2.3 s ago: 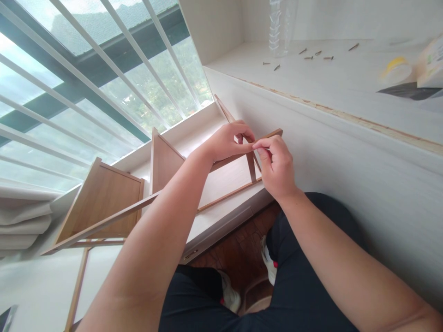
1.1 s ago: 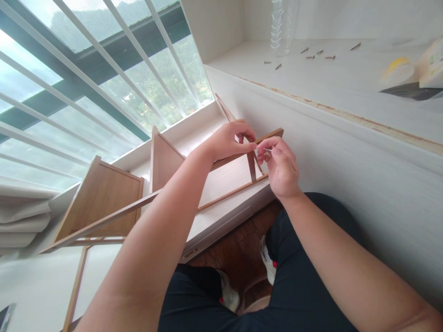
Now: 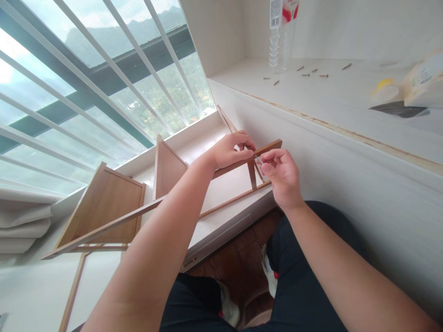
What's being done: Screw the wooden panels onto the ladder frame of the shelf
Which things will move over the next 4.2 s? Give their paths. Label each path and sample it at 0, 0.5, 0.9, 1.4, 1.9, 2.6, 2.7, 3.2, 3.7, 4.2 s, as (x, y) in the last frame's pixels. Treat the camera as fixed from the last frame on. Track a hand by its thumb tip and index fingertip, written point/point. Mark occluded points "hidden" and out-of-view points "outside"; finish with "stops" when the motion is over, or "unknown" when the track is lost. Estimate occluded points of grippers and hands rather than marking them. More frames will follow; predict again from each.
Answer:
right hand: (263, 164)/(267, 160) (265, 165)/(274, 171) (264, 166)/(269, 177) (260, 165)/(260, 178) (262, 165)/(259, 174) (268, 165)/(263, 177) (266, 166)/(262, 176) (268, 166)/(261, 172) (268, 167)/(263, 170) (264, 171)/(262, 177)

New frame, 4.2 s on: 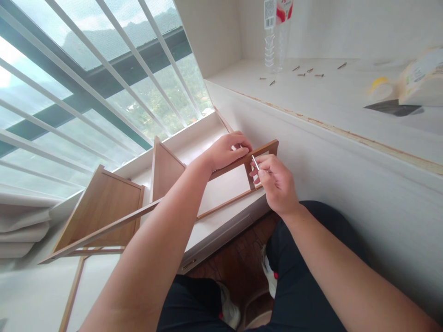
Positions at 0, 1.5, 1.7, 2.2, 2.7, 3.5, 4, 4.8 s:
silver hex key: (256, 164) (261, 162) (261, 161) (257, 163) (258, 163) (254, 175) (249, 179) (249, 173)
left hand: (247, 151)/(252, 154) (247, 151)/(252, 154) (247, 151)/(251, 154) (247, 151)/(252, 154) (247, 151)/(251, 154) (247, 151)/(252, 154) (247, 151)/(252, 154) (238, 151)/(249, 149)
right hand: (260, 172)/(258, 178) (268, 164)/(266, 173) (266, 165)/(263, 171) (260, 168)/(259, 176) (260, 166)/(250, 182) (246, 174)/(229, 188) (241, 179)/(247, 200) (248, 176)/(248, 194)

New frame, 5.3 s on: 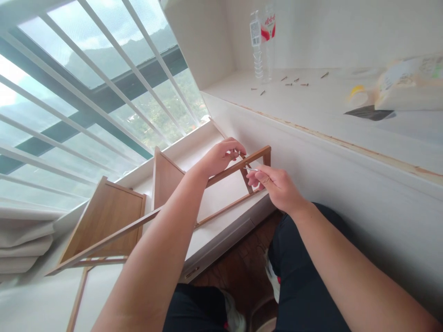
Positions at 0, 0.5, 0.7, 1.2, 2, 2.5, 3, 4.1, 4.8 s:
right hand: (256, 173)/(249, 181) (260, 176)/(257, 187) (261, 176)/(257, 185) (265, 170)/(260, 164) (259, 181)/(253, 179) (257, 183)/(252, 181) (258, 181)/(251, 178) (260, 173)/(256, 171) (252, 172)/(247, 175)

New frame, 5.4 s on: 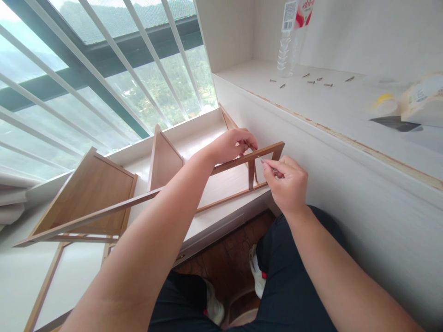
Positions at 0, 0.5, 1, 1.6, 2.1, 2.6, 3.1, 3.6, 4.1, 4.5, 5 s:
silver hex key: (263, 161) (262, 159) (261, 159) (258, 164) (257, 163) (261, 162) (269, 152) (261, 152) (260, 160) stops
right hand: (268, 165)/(261, 162) (264, 164)/(266, 177) (266, 166)/(270, 179) (258, 160)/(259, 170) (252, 155)/(259, 170) (259, 162)/(261, 172) (269, 152)/(268, 142) (262, 161)/(259, 154) (266, 169)/(259, 169) (265, 169)/(260, 167) (266, 169)/(263, 162)

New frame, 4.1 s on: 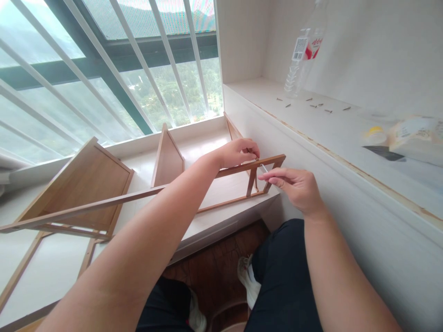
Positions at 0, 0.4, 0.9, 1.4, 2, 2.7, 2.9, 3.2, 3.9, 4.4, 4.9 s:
silver hex key: (265, 170) (265, 170) (265, 170) (266, 171) (264, 172) (263, 170) (263, 170) (263, 171) (257, 176) (262, 171) (263, 171)
right hand: (269, 179)/(263, 178) (269, 179)/(264, 177) (270, 179)/(267, 171) (269, 178)/(268, 183) (262, 178)/(257, 188) (264, 173)/(251, 182) (265, 174)/(251, 182) (264, 175)/(250, 183) (260, 175)/(252, 193) (262, 176)/(260, 190) (263, 177)/(264, 191)

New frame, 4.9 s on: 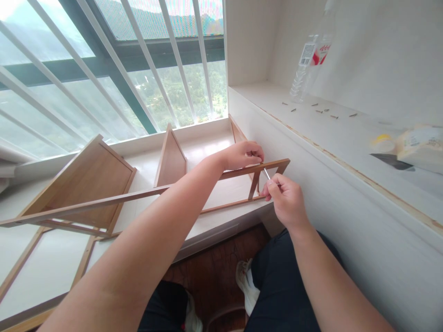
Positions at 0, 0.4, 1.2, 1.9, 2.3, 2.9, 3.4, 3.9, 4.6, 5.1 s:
silver hex key: (267, 175) (268, 176) (268, 174) (267, 176) (267, 178) (267, 177) (268, 177) (262, 184) (256, 188) (259, 182)
right hand: (268, 181)/(267, 195) (268, 181)/(268, 194) (270, 179)/(271, 195) (268, 176)/(250, 187) (269, 175)/(251, 177) (271, 174)/(253, 177) (271, 176)/(254, 179) (265, 181)/(250, 198) (249, 192)/(255, 210) (261, 182)/(259, 193)

